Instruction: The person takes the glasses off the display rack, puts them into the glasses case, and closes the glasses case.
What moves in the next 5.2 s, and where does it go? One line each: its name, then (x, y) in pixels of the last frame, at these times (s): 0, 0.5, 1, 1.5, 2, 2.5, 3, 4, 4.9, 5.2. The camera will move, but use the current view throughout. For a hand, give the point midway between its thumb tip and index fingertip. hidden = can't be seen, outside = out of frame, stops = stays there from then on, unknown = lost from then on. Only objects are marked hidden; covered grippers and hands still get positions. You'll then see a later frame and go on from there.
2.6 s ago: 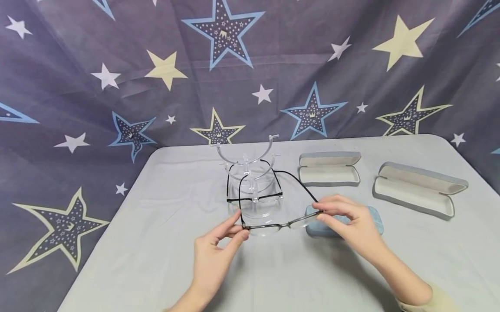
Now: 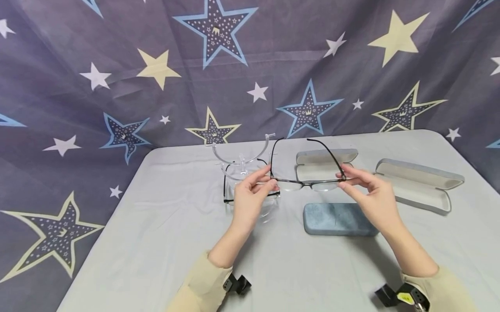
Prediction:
black-framed glasses: (307, 185) (306, 186) (306, 186) (307, 186) (307, 187) (312, 184) (321, 178) (332, 172) (330, 169) (330, 168)
left hand: (268, 173) (268, 174) (268, 174) (273, 179) (274, 180) (277, 178) (283, 172) (298, 167) stops
right hand: (335, 175) (332, 178) (331, 181) (332, 180) (332, 180) (337, 176) (345, 170) (355, 164) (350, 161) (350, 162)

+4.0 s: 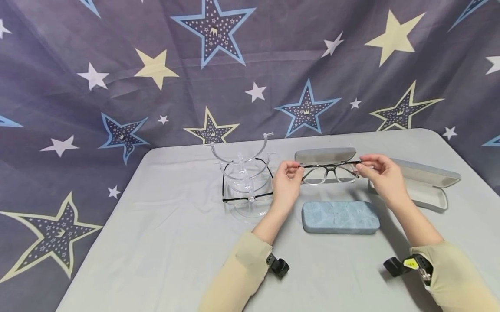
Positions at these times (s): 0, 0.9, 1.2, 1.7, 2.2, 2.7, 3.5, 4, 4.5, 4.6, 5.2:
left hand: (296, 166) (296, 166) (296, 166) (298, 167) (299, 168) (299, 167) (297, 167) (291, 157) (295, 153) stops
right hand: (352, 163) (348, 160) (348, 161) (346, 162) (348, 164) (343, 164) (348, 160) (347, 149) stops

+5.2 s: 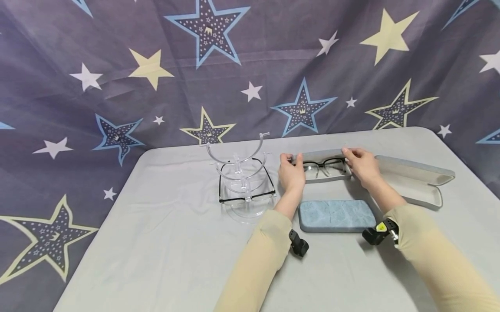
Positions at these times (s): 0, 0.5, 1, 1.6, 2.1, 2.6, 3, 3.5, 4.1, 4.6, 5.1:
left hand: (291, 154) (291, 154) (291, 156) (292, 158) (292, 160) (291, 160) (291, 161) (291, 165) (292, 167) (296, 168) (310, 178)
right hand: (341, 148) (341, 148) (341, 149) (342, 151) (342, 153) (342, 154) (342, 156) (342, 160) (342, 164) (343, 163) (330, 163)

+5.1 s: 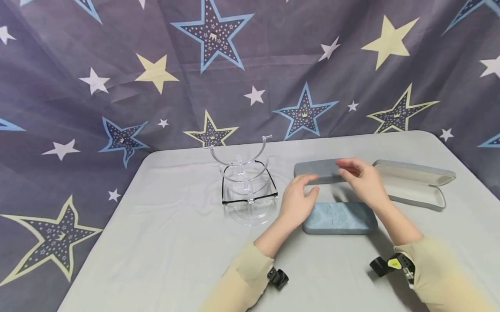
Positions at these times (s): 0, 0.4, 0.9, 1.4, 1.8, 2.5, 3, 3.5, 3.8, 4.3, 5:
black half-rim glasses with silver bridge: (251, 201) (251, 201) (251, 201) (251, 201) (251, 201) (250, 200) (251, 201) (252, 201) (256, 206) (261, 217) (271, 230)
left hand: (312, 181) (297, 196) (260, 198) (225, 192) (221, 194) (222, 196) (224, 199) (225, 199) (228, 204) (232, 218) (239, 235)
right hand: (332, 166) (310, 177) (291, 186) (280, 187) (274, 190) (269, 191) (269, 192) (271, 192) (275, 196) (281, 205) (291, 217)

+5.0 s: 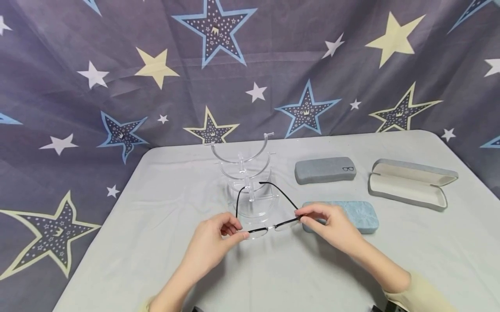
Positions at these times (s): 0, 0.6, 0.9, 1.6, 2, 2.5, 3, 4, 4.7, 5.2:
black half-rim glasses with silver bridge: (271, 228) (289, 220) (291, 209) (298, 179) (303, 173) (312, 167) stops
left hand: (240, 232) (257, 226) (260, 209) (264, 176) (267, 166) (276, 161) (278, 167) stops
right hand: (292, 215) (312, 209) (316, 202) (325, 176) (332, 167) (340, 162) stops

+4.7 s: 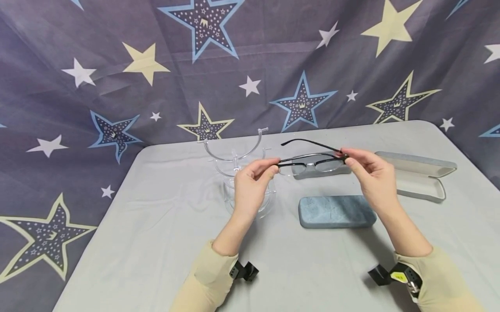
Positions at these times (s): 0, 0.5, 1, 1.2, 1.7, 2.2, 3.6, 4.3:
black half-rim glasses with silver bridge: (310, 165) (310, 165) (313, 167) (314, 167) (319, 166) (346, 167) (393, 172) (402, 174)
left hand: (273, 163) (273, 164) (277, 168) (277, 168) (283, 167) (308, 168) (357, 169) (366, 168)
right hand: (339, 154) (339, 157) (341, 156) (342, 155) (345, 155) (371, 158) (421, 167) (432, 171)

